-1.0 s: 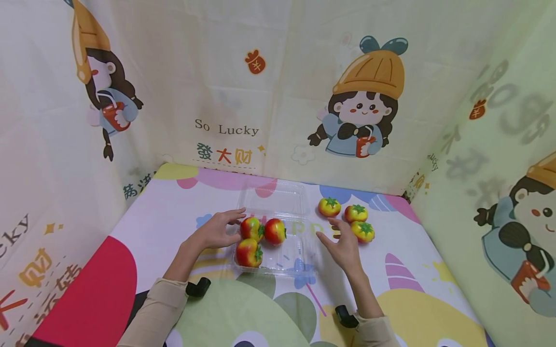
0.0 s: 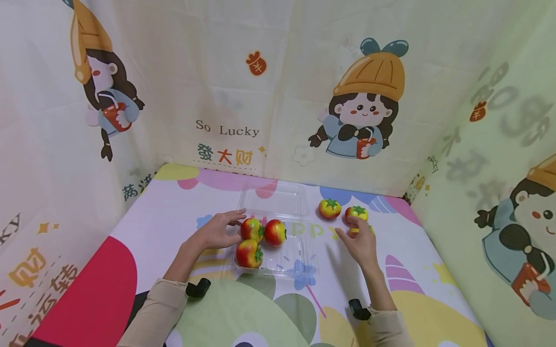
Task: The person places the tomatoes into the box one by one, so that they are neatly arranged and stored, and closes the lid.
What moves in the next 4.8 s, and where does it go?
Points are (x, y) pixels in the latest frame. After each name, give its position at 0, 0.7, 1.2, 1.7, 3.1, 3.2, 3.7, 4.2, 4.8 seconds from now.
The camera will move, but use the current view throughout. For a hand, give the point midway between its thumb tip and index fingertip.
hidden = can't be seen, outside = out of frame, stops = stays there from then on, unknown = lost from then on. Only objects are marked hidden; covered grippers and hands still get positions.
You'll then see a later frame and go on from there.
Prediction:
red and yellow tomato: (359, 230) (360, 229) (359, 229) (363, 231) (361, 227) (359, 228) (353, 227) (342, 227) (328, 230)
right hand: (345, 226) (356, 225) (358, 227) (362, 230) (362, 226) (361, 226) (355, 225) (344, 227) (329, 229)

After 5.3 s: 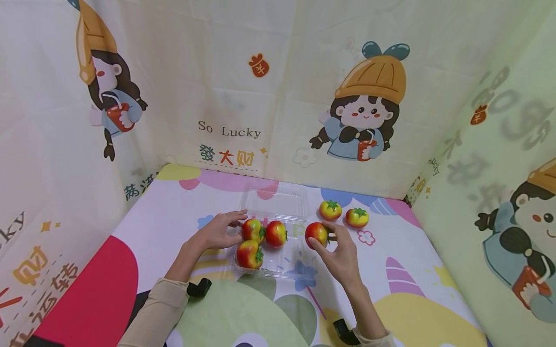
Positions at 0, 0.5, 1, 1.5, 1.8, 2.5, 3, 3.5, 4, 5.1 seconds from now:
red and yellow tomato: (317, 235) (308, 239) (299, 243) (289, 250) (281, 254) (274, 257) stops
right hand: (317, 234) (307, 238) (297, 243) (285, 249) (278, 252) (270, 257) (271, 258) (270, 256) (275, 252) (271, 257)

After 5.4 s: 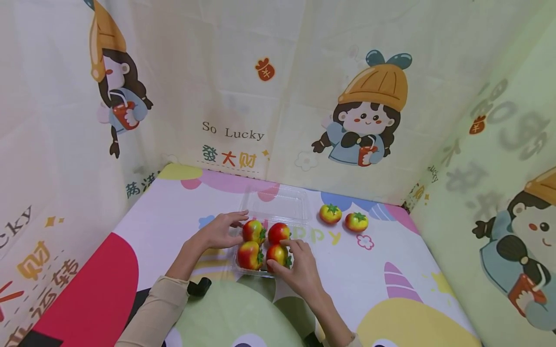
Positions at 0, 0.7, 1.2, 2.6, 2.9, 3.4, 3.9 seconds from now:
right hand: (273, 256) (292, 243) (284, 244) (273, 258) (271, 258) (271, 262) (270, 263)

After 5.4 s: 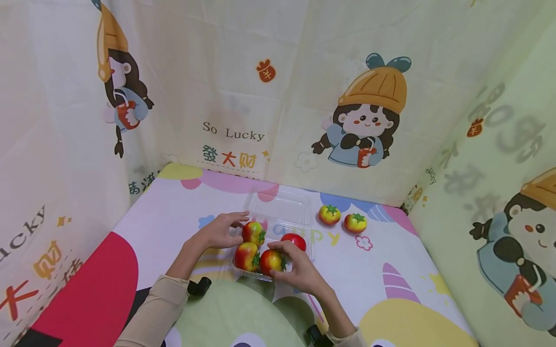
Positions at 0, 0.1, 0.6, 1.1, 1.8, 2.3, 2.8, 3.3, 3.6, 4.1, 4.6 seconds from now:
red and yellow tomato: (293, 244) (293, 244) (293, 244) (292, 245) (291, 246) (288, 247) (285, 246) (289, 244) (284, 242) (275, 240) (275, 240)
right hand: (267, 263) (267, 264) (274, 254) (294, 246) (296, 251) (293, 252) (289, 251) (293, 250) (290, 243) (283, 241) (290, 238)

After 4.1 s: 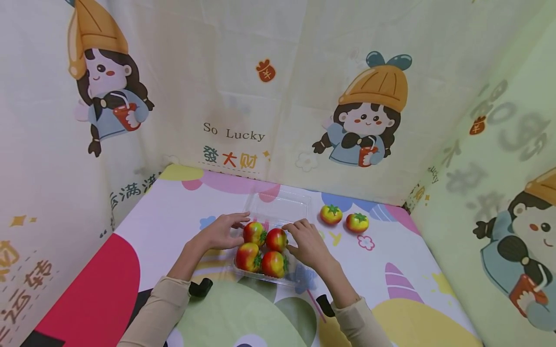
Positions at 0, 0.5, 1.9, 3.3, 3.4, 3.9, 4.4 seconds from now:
right hand: (284, 242) (291, 238) (323, 215) (328, 212) stops

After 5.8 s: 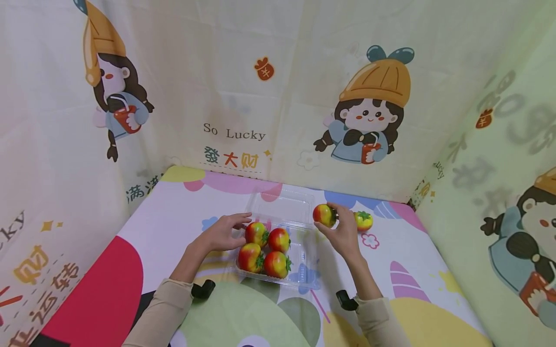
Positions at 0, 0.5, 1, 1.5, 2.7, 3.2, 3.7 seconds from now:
red and yellow tomato: (324, 216) (319, 220) (310, 229) (305, 237) (301, 242) stops
right hand: (322, 216) (318, 220) (309, 230) (303, 237) (309, 236) (320, 233) (331, 233)

